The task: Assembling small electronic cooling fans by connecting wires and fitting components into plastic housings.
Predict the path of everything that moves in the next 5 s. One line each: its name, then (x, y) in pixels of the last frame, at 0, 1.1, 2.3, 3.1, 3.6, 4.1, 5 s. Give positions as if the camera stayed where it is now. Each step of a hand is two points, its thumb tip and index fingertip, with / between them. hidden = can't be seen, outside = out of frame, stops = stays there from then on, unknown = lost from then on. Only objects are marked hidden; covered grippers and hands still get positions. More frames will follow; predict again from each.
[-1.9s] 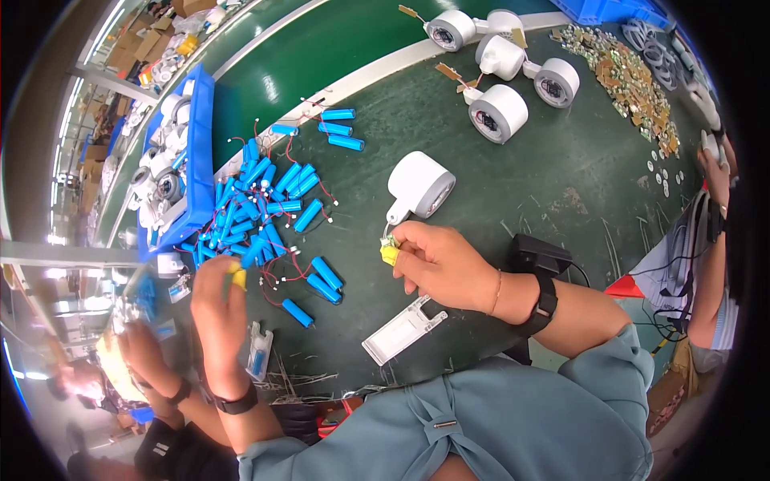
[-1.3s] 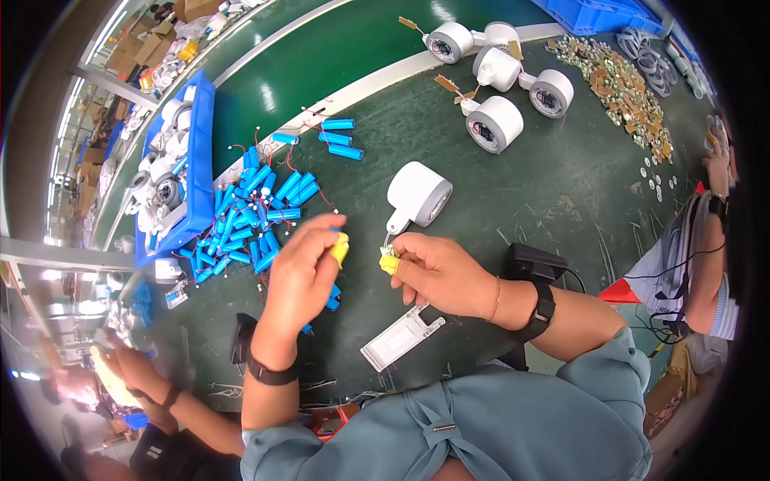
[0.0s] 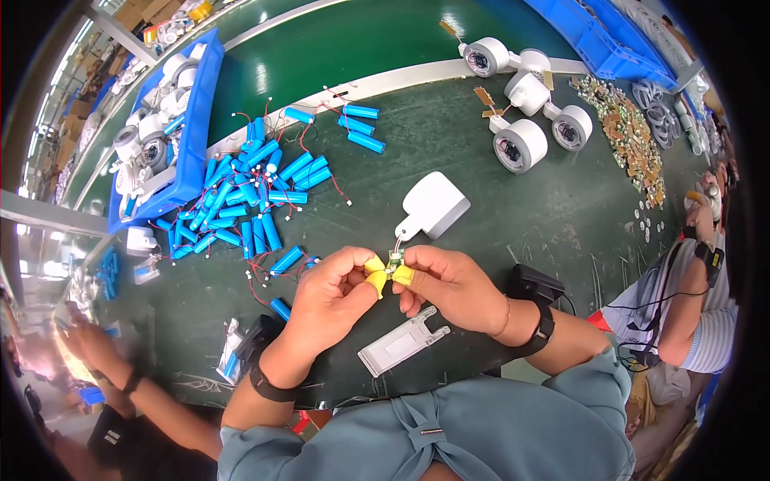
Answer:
white fan head with circuit board: (434, 204) (436, 203) (414, 206) (395, 237) (171, 286) (214, 266) (392, 293)
blue battery with wires: hidden hidden hidden (407, 281) (159, 319) (195, 316) (399, 366)
left hand: (369, 284)/(375, 259) (377, 282)/(383, 267) (369, 275)/(372, 260) (327, 252)/(343, 236) (119, 301)/(131, 300) (145, 307)/(158, 297) (293, 380)/(319, 309)
right hand: (404, 272)/(393, 280) (407, 272)/(402, 270) (380, 290)/(394, 281) (381, 292)/(395, 286) (384, 292)/(392, 287) (387, 301)/(383, 277) (413, 248)/(416, 205)

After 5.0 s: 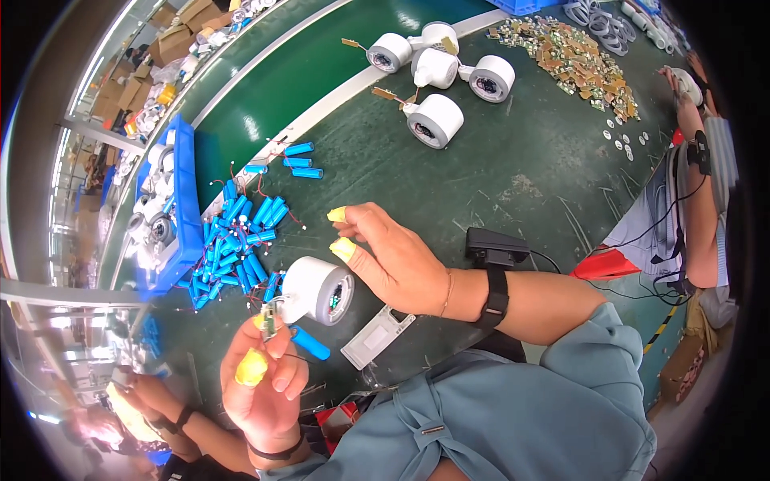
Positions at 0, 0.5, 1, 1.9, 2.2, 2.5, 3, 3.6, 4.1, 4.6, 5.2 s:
white fan head with circuit board: (318, 291) (187, 341) (186, 348) (186, 348) (186, 348) hidden hidden hidden hidden hidden hidden
white fan head with circuit board: (434, 121) (434, 121) (402, 122) (360, 207) (359, 211) (358, 215) (360, 218) (358, 221) (357, 221) (355, 225) (261, 280)
blue battery with wires: (310, 344) (194, 360) (190, 337) (190, 337) (190, 337) (190, 337) hidden hidden hidden hidden hidden
blue battery with wires: hidden hidden hidden (327, 258) (324, 261) (323, 264) (328, 272) (324, 264) (325, 264) (321, 266) (228, 317)
left hand: (243, 361)/(268, 314) (167, 359)/(171, 347) (260, 292)/(256, 271) (330, 289)/(330, 273) (338, 294)/(334, 276) (340, 296)/(336, 279) (349, 305)/(345, 292) (347, 294)/(345, 282) (346, 296)/(342, 283) (317, 288)/(323, 285) (172, 316)/(200, 301)
right hand: (344, 251)/(342, 215) (367, 101)/(387, 78) (373, 166)/(373, 156) (358, 273)/(349, 278) (362, 283)/(355, 286) (366, 286)/(358, 289) (373, 286)/(365, 285) (359, 297)/(372, 292) (355, 305)/(368, 297) (356, 304)/(369, 297) (366, 300)/(368, 294)

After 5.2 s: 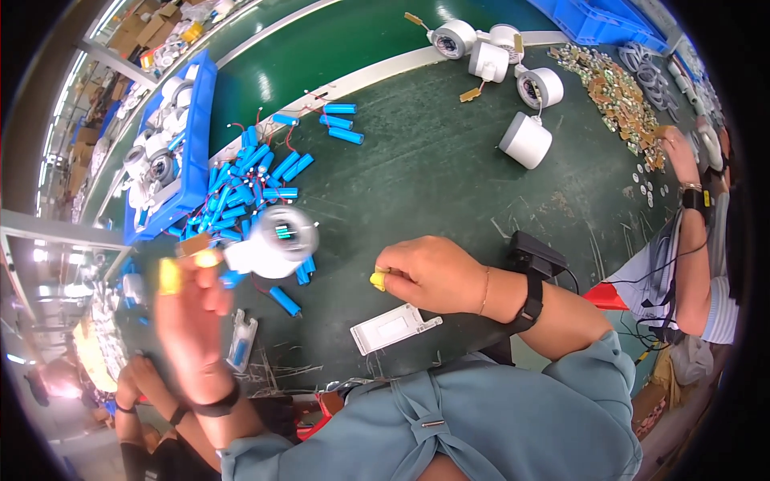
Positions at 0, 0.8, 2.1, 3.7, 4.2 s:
white fan head with circuit board: (279, 240) (160, 313) (160, 313) (160, 313) (460, 263)
white plastic handle housing: (395, 327) (395, 327) (395, 327) (395, 330) (421, 331)
blue battery with wires: (232, 278) (185, 317) (188, 304) (377, 335) hidden
left hand: (165, 268)/(200, 254) (261, 284)/(251, 268) (187, 319)/(180, 311) (372, 356)/(360, 311) (422, 311)/(427, 279)
right hand: (385, 282)/(388, 276) (392, 276)/(392, 269) (349, 297)/(328, 291) (420, 337)/(402, 327) (431, 371)/(423, 365)

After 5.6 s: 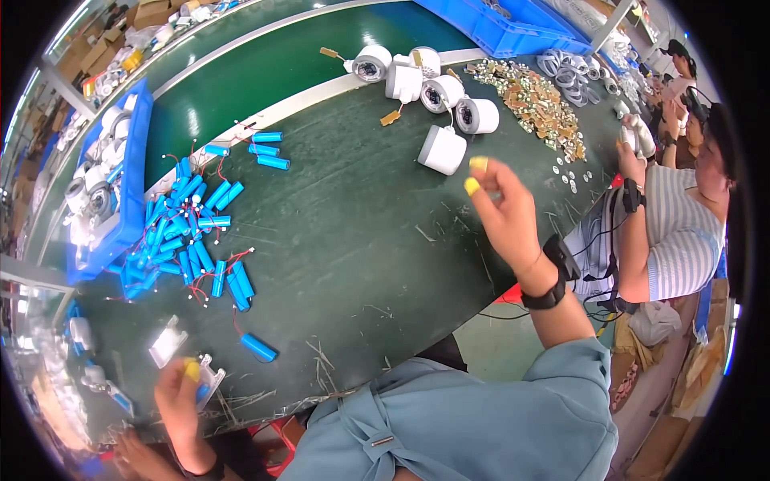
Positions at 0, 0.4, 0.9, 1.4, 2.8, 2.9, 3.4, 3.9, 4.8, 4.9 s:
white fan head with circuit board: (442, 149) (378, 182) (357, 231) (346, 248) (338, 260) stops
white handle housing with blue battery: (206, 384) (214, 384) (220, 383) (305, 365) (340, 356) (343, 354) (329, 354) (329, 355) (327, 356) (333, 351)
left hand: (190, 369)/(192, 362) (195, 368)/(197, 363) (207, 380)/(204, 370) (303, 366)/(293, 347) (326, 348)/(327, 335) (325, 352)/(329, 334) (314, 345)/(323, 325) (326, 339)/(322, 326) (320, 348)/(309, 314) (339, 347)/(329, 308)
right hand: (468, 192)/(472, 168) (373, 202)/(362, 169) (334, 315)/(332, 319) (338, 318)/(337, 326) (351, 336)/(345, 323) (352, 337)/(348, 324) (344, 338)/(343, 323) (335, 346)/(343, 332) (363, 313)/(364, 306) (378, 294)/(373, 287)

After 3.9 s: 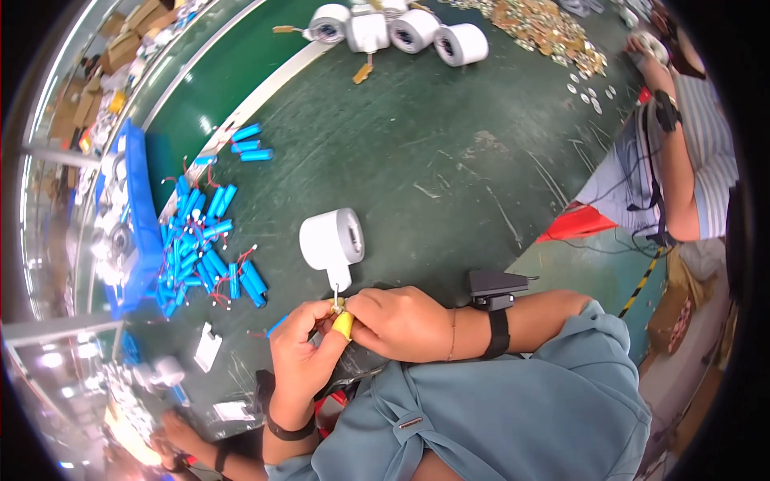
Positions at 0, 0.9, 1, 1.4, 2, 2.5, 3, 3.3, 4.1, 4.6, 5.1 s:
white fan head with circuit board: (332, 239) (327, 242) (330, 241) (352, 231) (312, 276) (351, 266) (366, 252) (368, 237) (368, 247) (364, 250) (356, 256)
white handle housing with blue battery: (349, 336) (346, 338) (354, 331) (379, 319) (359, 354) (372, 353) (391, 350) (381, 339) (376, 331) (374, 331) (359, 339)
left hand: (343, 321)/(336, 309) (338, 331)/(321, 299) (356, 328)/(339, 290) (363, 316)/(352, 285) (345, 339)/(341, 311) (369, 352)/(350, 331) (380, 351)/(361, 340) (364, 335)/(351, 312) (370, 337)/(358, 308) (365, 334)/(358, 306) (351, 330)/(342, 306)
right hand: (353, 327)/(356, 313) (371, 292)/(372, 284) (386, 268)/(379, 261) (391, 223)/(383, 208) (335, 292)/(298, 237) (378, 302)/(348, 213) (406, 283)/(353, 202) (394, 261)/(368, 195) (384, 265)/(371, 204) (384, 267)/(367, 206) (363, 279)/(366, 211)

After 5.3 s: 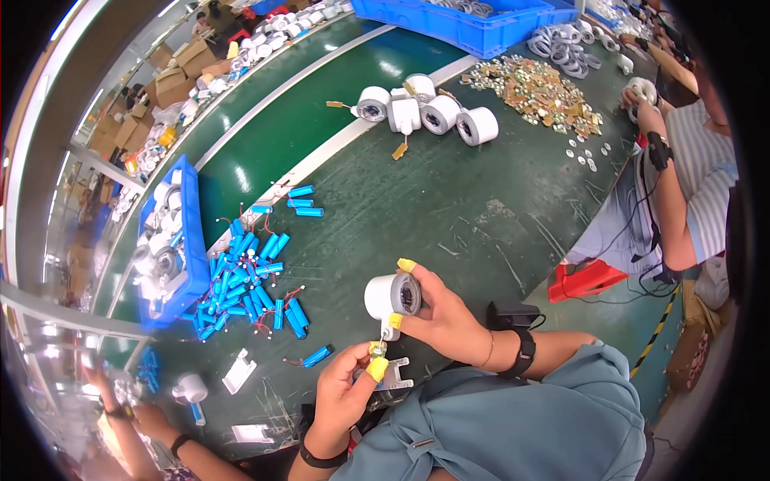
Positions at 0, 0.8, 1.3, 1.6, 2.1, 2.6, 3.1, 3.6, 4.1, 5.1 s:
white fan head with circuit board: (392, 296) (246, 210) (247, 158) (213, 115) (228, 103) stops
white handle housing with blue battery: (385, 375) (224, 240) (234, 176) (209, 133) (229, 121) stops
white plastic handle housing: (238, 372) (238, 372) (238, 372) (238, 372) (238, 372) (241, 372) (282, 388) (288, 382) (363, 363) (360, 350)
blue battery with wires: (318, 356) (318, 356) (318, 356) (318, 356) (318, 356) (318, 356) (318, 356) (320, 365) (370, 356) (351, 358)
left hand: (382, 367)/(378, 348) (219, 205)/(223, 202) (223, 148)/(225, 150) (192, 125)/(186, 120) (183, 212)/(189, 205) (240, 389)/(225, 369) (250, 393)/(236, 372) (307, 396)/(268, 383) (372, 387)/(335, 351) (352, 380)/(322, 350)
right hand: (398, 319)/(401, 266) (432, 271)/(419, 241) (413, 264)/(403, 241) (412, 268)/(401, 247) (412, 266)/(401, 248) (423, 257)/(408, 245) (413, 317)/(388, 304) (345, 366)/(328, 370) (397, 352)/(377, 344) (506, 109)/(486, 100)

